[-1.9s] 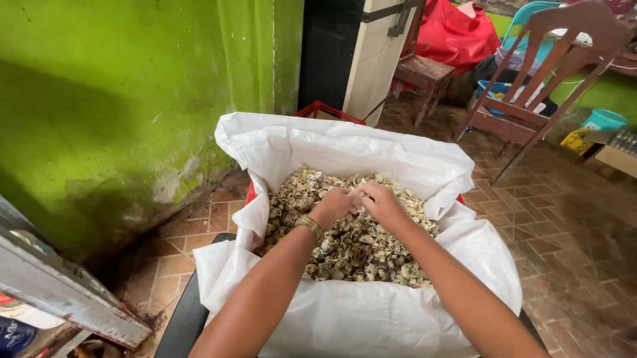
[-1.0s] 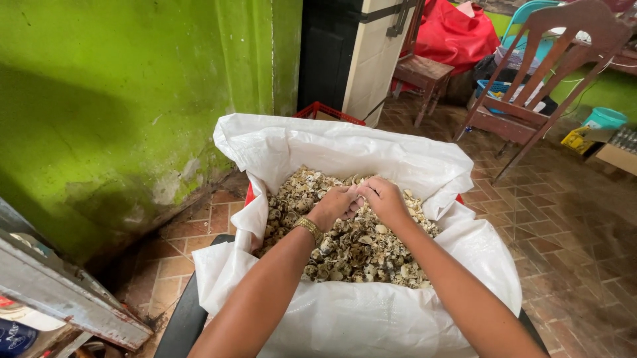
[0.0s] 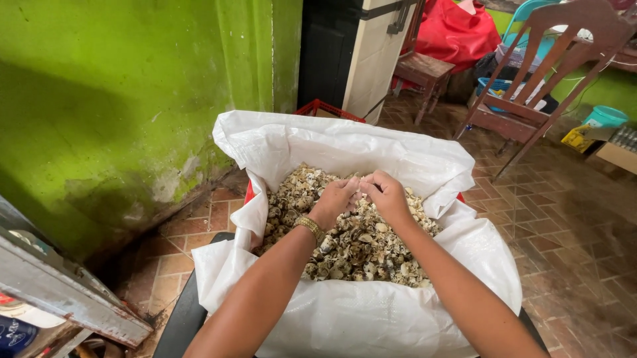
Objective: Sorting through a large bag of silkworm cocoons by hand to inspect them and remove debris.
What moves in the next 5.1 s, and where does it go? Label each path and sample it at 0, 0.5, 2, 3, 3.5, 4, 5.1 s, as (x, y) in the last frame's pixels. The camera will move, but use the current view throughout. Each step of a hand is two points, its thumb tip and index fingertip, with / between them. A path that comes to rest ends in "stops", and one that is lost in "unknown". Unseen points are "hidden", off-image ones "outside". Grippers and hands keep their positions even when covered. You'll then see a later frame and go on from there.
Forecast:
handful of speckled cocoons: (358, 192) (365, 190) (361, 186) (363, 187) (366, 185) (364, 192) (346, 201)
left hand: (358, 178)/(361, 188) (367, 180)/(370, 188) (359, 175)/(367, 191) (354, 172)/(348, 184) (362, 186)/(358, 184) (364, 188)/(361, 196) (347, 181)/(350, 183)
right hand: (361, 183)/(361, 184) (367, 183)/(366, 190) (363, 178)/(362, 177) (376, 175)/(372, 193) (375, 175)/(372, 178) (368, 181)/(367, 182) (337, 226)/(333, 221)

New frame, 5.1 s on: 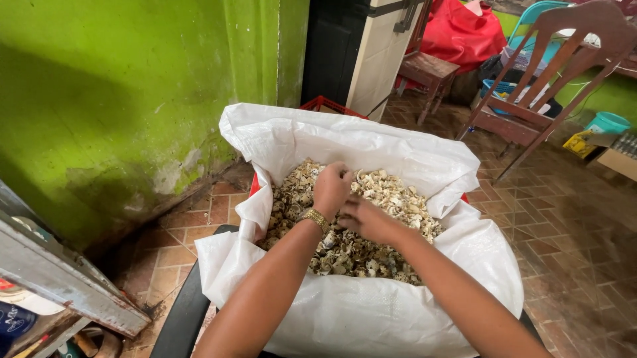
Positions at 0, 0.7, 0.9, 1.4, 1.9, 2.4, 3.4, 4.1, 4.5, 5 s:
handful of speckled cocoons: (349, 199) (365, 196) (367, 194) (360, 191) (363, 193) (362, 191) (367, 189) stops
left hand: (351, 179)/(353, 181) (372, 210)/(361, 194) (378, 207)/(363, 191) (364, 189)/(360, 189) (364, 198)/(360, 196) (364, 195)/(358, 192) (357, 197)/(357, 198) (359, 188)/(354, 197) (367, 190)/(361, 193) (367, 180)/(360, 194)
right hand: (340, 224)/(336, 219) (371, 189)/(367, 187) (372, 185)/(368, 185) (363, 185)/(357, 178) (366, 186)/(360, 180) (366, 186)/(360, 182) (370, 184)/(363, 182) (366, 185)/(360, 178) (371, 180)/(367, 188) (371, 181)/(367, 185)

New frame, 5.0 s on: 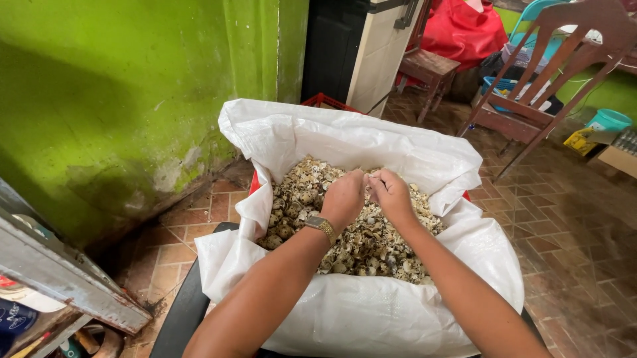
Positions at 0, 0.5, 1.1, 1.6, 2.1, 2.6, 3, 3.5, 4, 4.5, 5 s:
left hand: (368, 178)/(361, 191) (370, 191)/(369, 177) (361, 166)/(364, 178) (377, 170)/(375, 178) (356, 162)/(358, 170) (369, 169)/(368, 171) (365, 171)/(367, 176) (367, 173)/(369, 176) (365, 168)/(358, 185) (365, 173)/(365, 178) (363, 175)/(362, 180)
right hand: (372, 179)/(368, 182) (380, 177)/(372, 181) (357, 184)/(358, 172) (372, 170)/(374, 176) (355, 182)/(356, 166) (364, 179)/(365, 164) (359, 181)/(364, 177) (370, 174)/(372, 186) (364, 185)/(368, 191) (368, 176)/(364, 171) (371, 174)/(370, 182)

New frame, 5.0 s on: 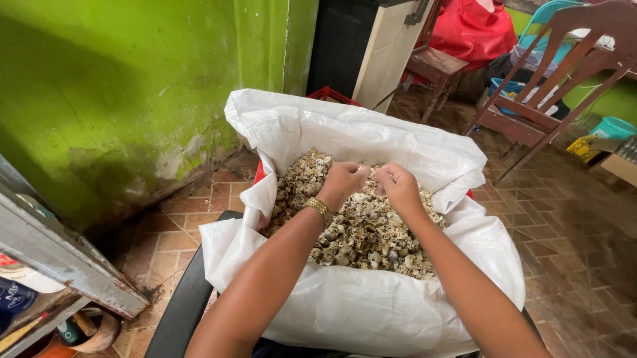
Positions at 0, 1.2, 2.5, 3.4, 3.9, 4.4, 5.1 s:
handful of speckled cocoons: (372, 180) (370, 181) (353, 214) (372, 196) (375, 190) stops
left hand: (367, 171)/(367, 176) (366, 169)/(362, 183) (340, 213)/(336, 222) (341, 200)/(339, 210) (343, 201)/(340, 207) (377, 200)/(375, 181) (375, 191)/(377, 175)
right hand: (377, 170)/(376, 178) (381, 177)/(372, 178) (356, 231)/(349, 220) (376, 175)/(388, 171) (377, 187)/(385, 173) (369, 158)/(375, 176) (382, 168)/(373, 182)

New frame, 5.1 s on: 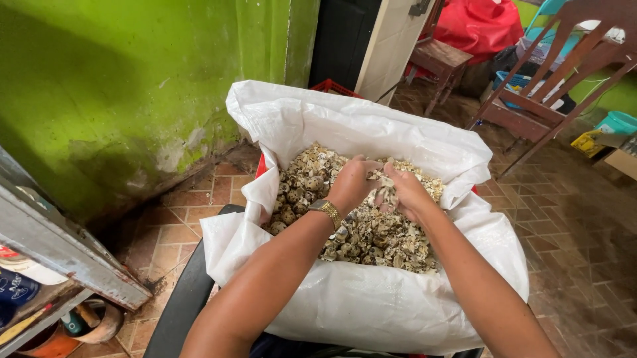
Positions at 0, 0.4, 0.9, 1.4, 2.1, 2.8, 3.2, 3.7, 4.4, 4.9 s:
handful of speckled cocoons: (381, 182) (374, 180) (378, 178) (380, 175) (362, 183) (364, 199) (370, 203) (368, 179) (366, 183) (373, 178)
left hand: (380, 187)/(382, 171) (371, 174)/(370, 170) (371, 178)/(362, 165) (363, 167)/(359, 170) (363, 170)/(362, 183) (348, 203)/(343, 207) (356, 209)/(350, 212) (371, 178)/(361, 192) (372, 190)/(358, 192) (374, 164)/(372, 174)
right hand: (386, 164)/(377, 178) (375, 170)/(369, 179) (382, 182)/(381, 169) (385, 182)/(376, 169) (368, 208)/(359, 202) (377, 212)/(374, 217) (378, 212)/(383, 221) (376, 182)/(369, 182) (364, 187)/(365, 182) (371, 177)/(371, 174)

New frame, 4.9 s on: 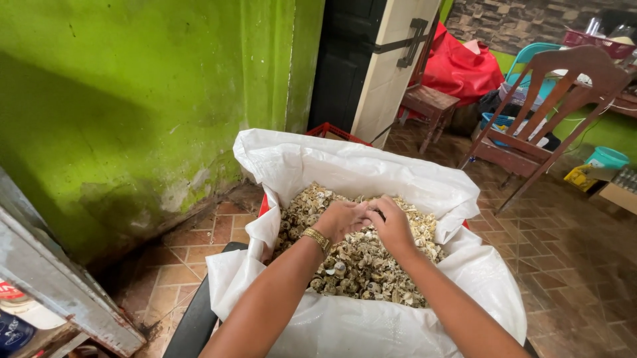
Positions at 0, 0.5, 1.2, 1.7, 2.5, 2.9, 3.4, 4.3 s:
handful of speckled cocoons: (368, 213) (374, 208) (375, 205) (370, 204) (378, 205) stops
left hand: (369, 199)/(367, 208) (373, 214)/(374, 209) (370, 195)/(376, 206) (370, 204)/(368, 206) stops
right hand: (366, 211)/(366, 209) (373, 203)/(372, 206) (378, 196)/(377, 200) (368, 201)/(371, 198) (381, 197)/(378, 213) (377, 202)/(373, 191) (380, 193)/(382, 216) (381, 193)/(381, 213)

